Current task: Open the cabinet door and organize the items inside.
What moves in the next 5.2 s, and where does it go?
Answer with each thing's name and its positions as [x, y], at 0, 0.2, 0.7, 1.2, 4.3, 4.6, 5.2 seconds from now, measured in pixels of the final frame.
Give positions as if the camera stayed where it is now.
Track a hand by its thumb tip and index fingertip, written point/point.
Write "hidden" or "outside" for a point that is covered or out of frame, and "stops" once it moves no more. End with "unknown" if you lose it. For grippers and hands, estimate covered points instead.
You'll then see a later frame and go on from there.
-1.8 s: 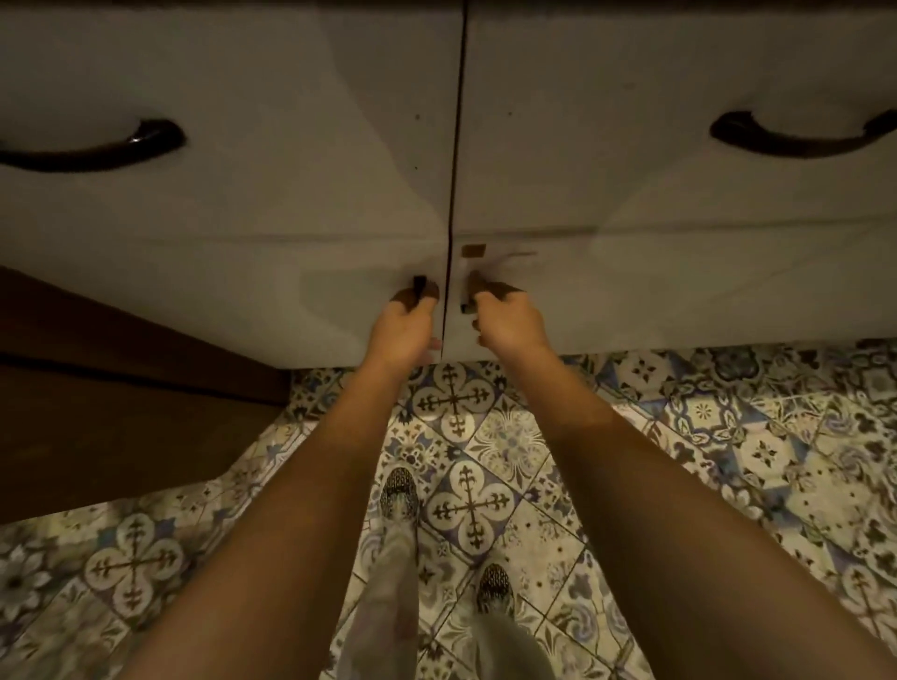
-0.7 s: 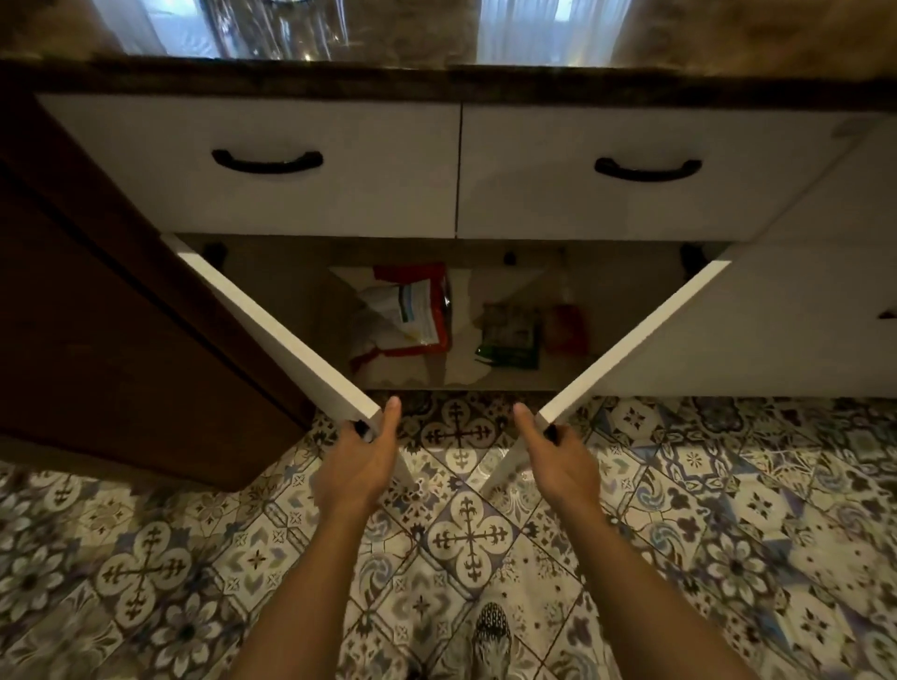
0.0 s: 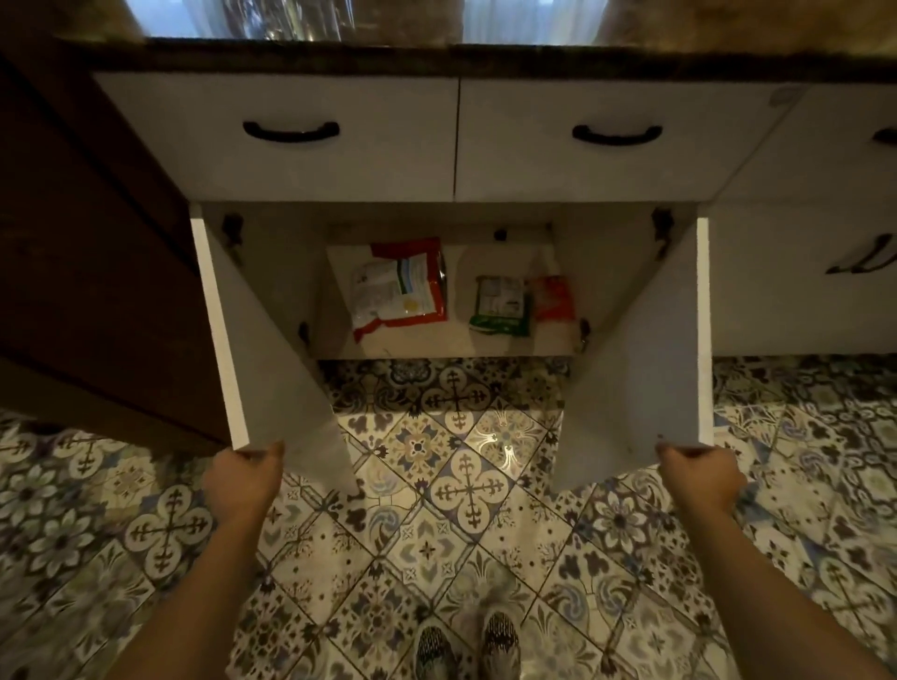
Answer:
white cabinet door: [642, 365] [664, 367] [678, 369] [656, 394] stops
large red soy milk bag: [399, 287] [399, 287] [399, 287] [399, 287] [344, 271] [343, 274] [378, 285]
left hand: [280, 443]/[263, 464] [282, 442]/[279, 465] [327, 444]/[321, 469] [458, 385]/[438, 377] unknown
right hand: [658, 447]/[683, 459] [698, 458]/[717, 475] [695, 463]/[724, 468] [645, 413]/[651, 432] [335, 302]/[332, 284] [382, 302]/[382, 284] [506, 313]/[510, 303]

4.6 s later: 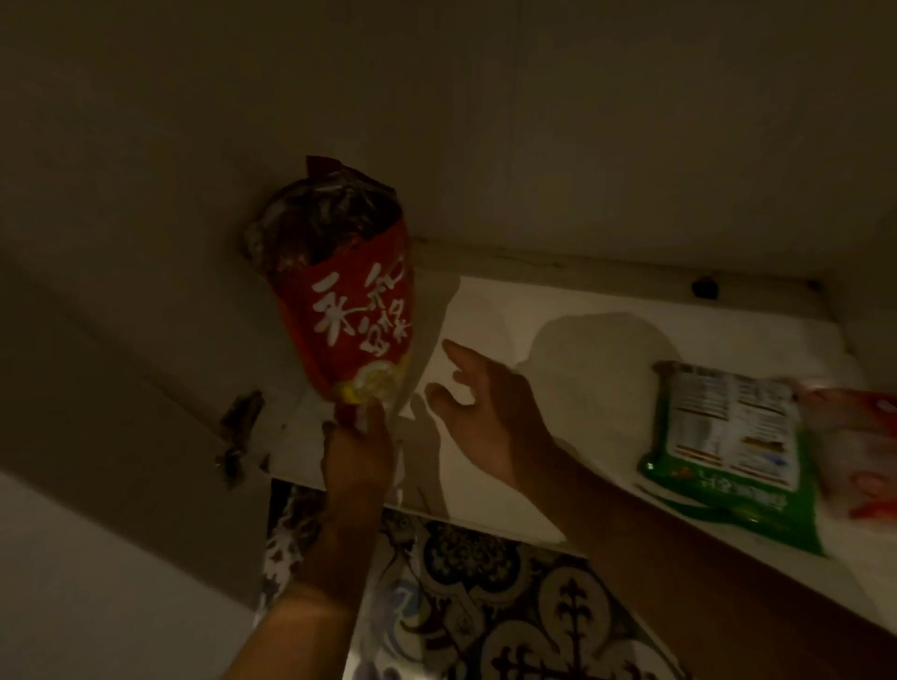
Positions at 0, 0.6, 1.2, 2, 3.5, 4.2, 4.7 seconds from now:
green and white packet: [732, 449] [725, 440] [723, 442] [649, 428] [462, 396] [476, 419] [476, 419]
left hand: [370, 401]/[338, 415] [687, 442]/[662, 429] [696, 455]/[681, 444] [587, 453]/[594, 439] [448, 431]/[440, 415] unknown
right hand: [428, 385]/[440, 335] [777, 483]/[782, 452] [772, 501]/[780, 489] [689, 481]/[696, 471] [516, 467]/[537, 411] outside outside

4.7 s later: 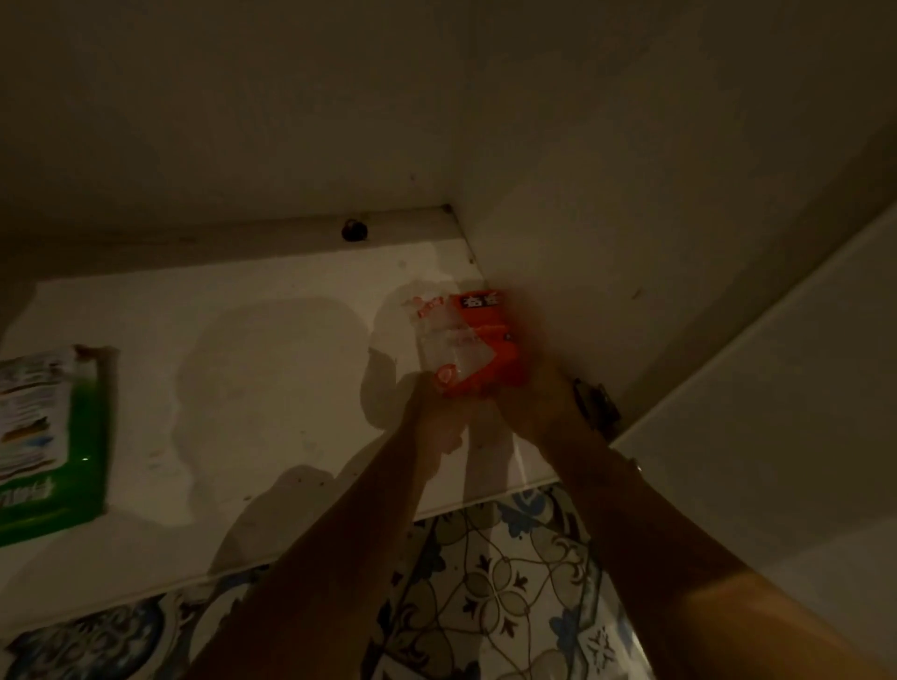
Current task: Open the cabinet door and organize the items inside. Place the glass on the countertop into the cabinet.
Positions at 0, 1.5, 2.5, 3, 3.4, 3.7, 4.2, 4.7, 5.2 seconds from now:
small red and clear packet: [467, 341] [126, 372] outside outside outside stops
left hand: [476, 385]/[471, 382] [14, 429]/[5, 423] outside outside outside unknown
right hand: [488, 360]/[480, 355] [118, 442]/[163, 392] outside outside outside unknown

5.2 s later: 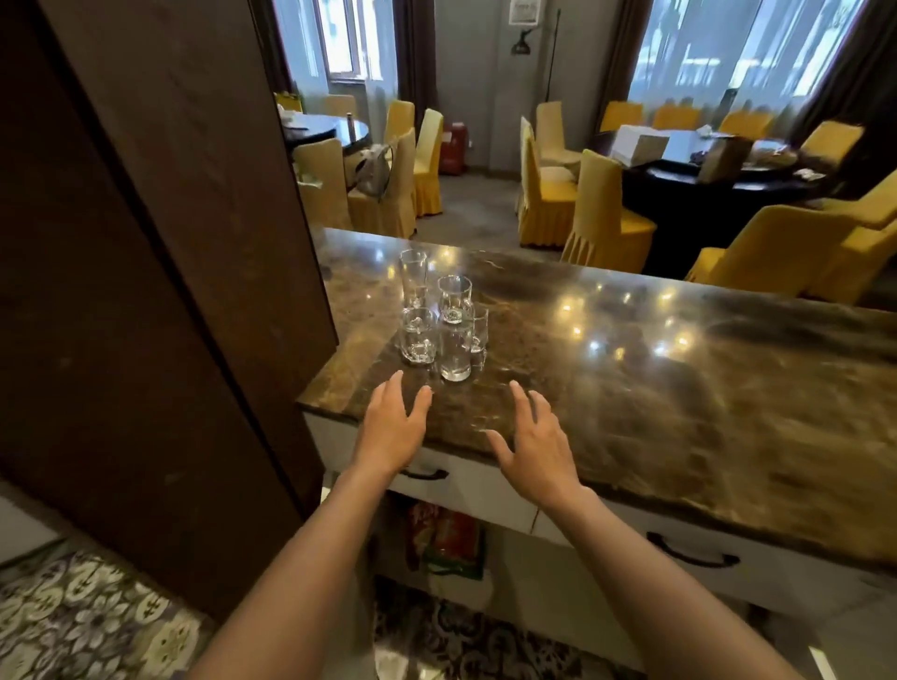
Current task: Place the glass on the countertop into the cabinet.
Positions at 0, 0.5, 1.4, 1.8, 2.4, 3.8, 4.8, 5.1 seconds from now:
tall clear glass: [413, 278] [413, 278] [413, 278] [415, 270] [414, 233] [418, 358] stops
tall clear glass: [454, 348] [454, 348] [454, 348] [458, 343] [470, 344] [465, 367] stops
left hand: [426, 388]/[399, 371] [413, 321]/[415, 325] [426, 269]/[392, 250] [429, 272]/[408, 257] [433, 227]/[408, 206] [434, 361]/[415, 324] [403, 319]/[397, 311] [397, 270]/[389, 264]
right hand: [489, 431]/[516, 384] [464, 350]/[496, 325] [436, 335]/[471, 311] [434, 337]/[470, 316] [447, 333]/[484, 318] [440, 359]/[476, 339] [454, 335]/[487, 319] [472, 290]/[506, 279]

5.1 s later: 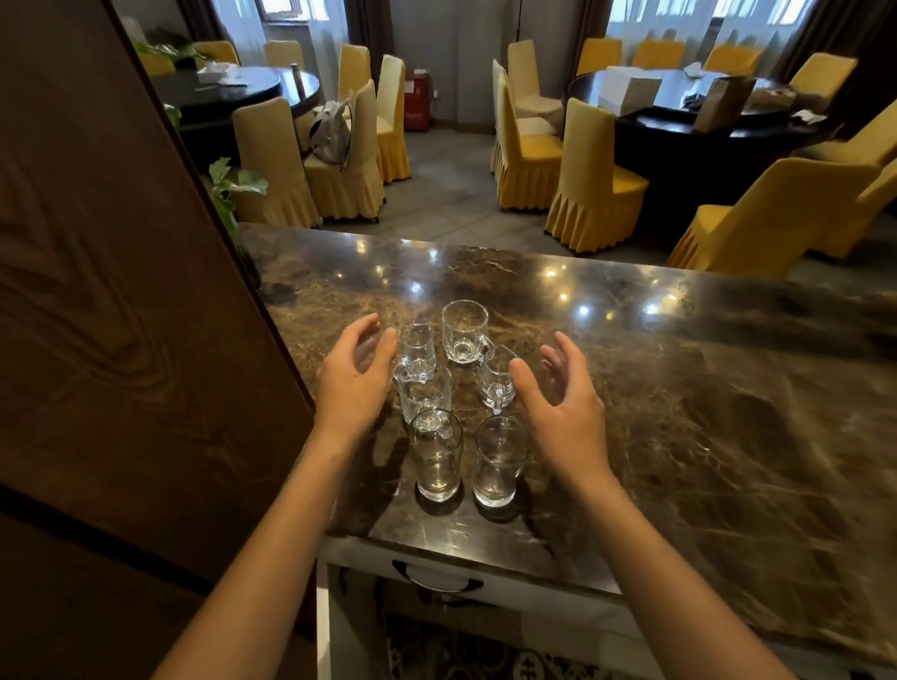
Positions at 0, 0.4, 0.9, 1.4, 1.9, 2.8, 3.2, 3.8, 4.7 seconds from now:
small glass pitcher: [418, 351] [418, 351] [419, 343] [417, 342] [409, 320] [631, 308] [616, 451] [574, 480] [564, 484]
small glass pitcher: [498, 377] [498, 377] [500, 378] [501, 380] [508, 368] [658, 368] [669, 460] [634, 492] [617, 489]
left hand: [395, 333]/[379, 314] [427, 328]/[399, 293] [448, 352]/[419, 314] [443, 353]/[420, 326] [437, 329]/[416, 302] [672, 325]/[636, 280] [654, 463]/[610, 421] [610, 486]/[568, 448] [585, 511]/[544, 464]
right hand: [515, 364]/[554, 330] [477, 359]/[543, 309] [466, 366]/[525, 322] [474, 377]/[513, 350] [485, 358]/[513, 339] [645, 367]/[666, 338] [662, 460]/[677, 425] [623, 497]/[635, 459] [608, 519]/[631, 459]

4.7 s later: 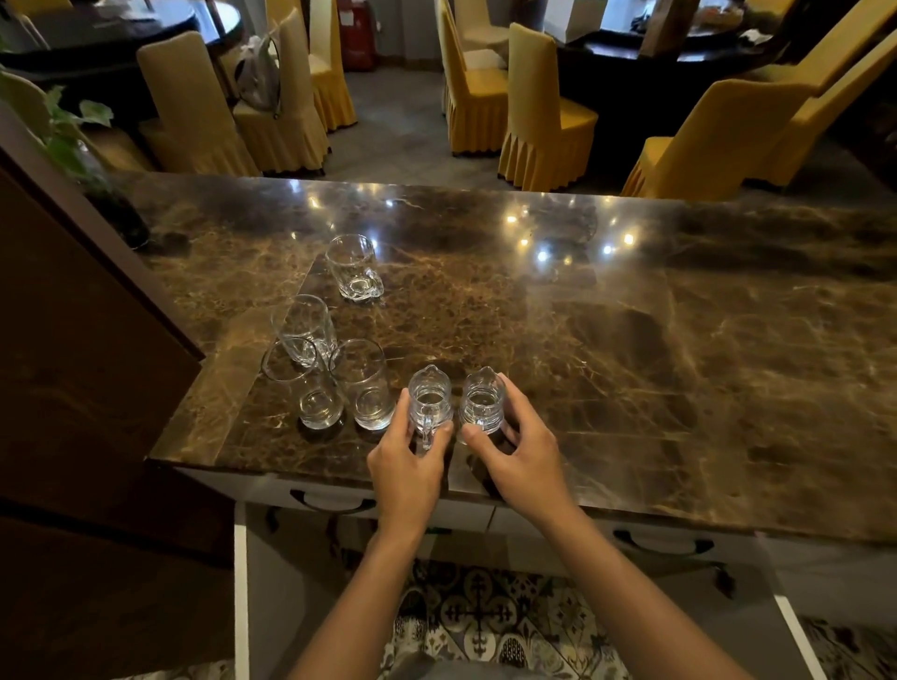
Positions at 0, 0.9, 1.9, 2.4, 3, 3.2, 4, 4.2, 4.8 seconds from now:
glass mug with handle: [306, 329] [306, 329] [305, 326] [309, 316] [461, 254] [532, 305] [538, 400] stops
glass mug with handle: [355, 268] [355, 268] [351, 264] [362, 266] [531, 271] [600, 315] [605, 407] [608, 410] [612, 408]
left hand: [450, 424]/[415, 386] [419, 458]/[379, 407] [314, 342]/[299, 285] [320, 330]/[296, 274] [472, 277]/[462, 196] [544, 334]/[553, 255] [544, 432]/[561, 360] [548, 431]/[563, 358] [546, 428]/[568, 348]
right hand: [466, 428]/[495, 373] [466, 368]/[493, 320] [328, 281]/[356, 222] [339, 271]/[373, 225] [502, 271]/[548, 233] [568, 316]/[620, 279] [570, 414]/[624, 363] [572, 420]/[629, 368] [574, 425]/[629, 362]

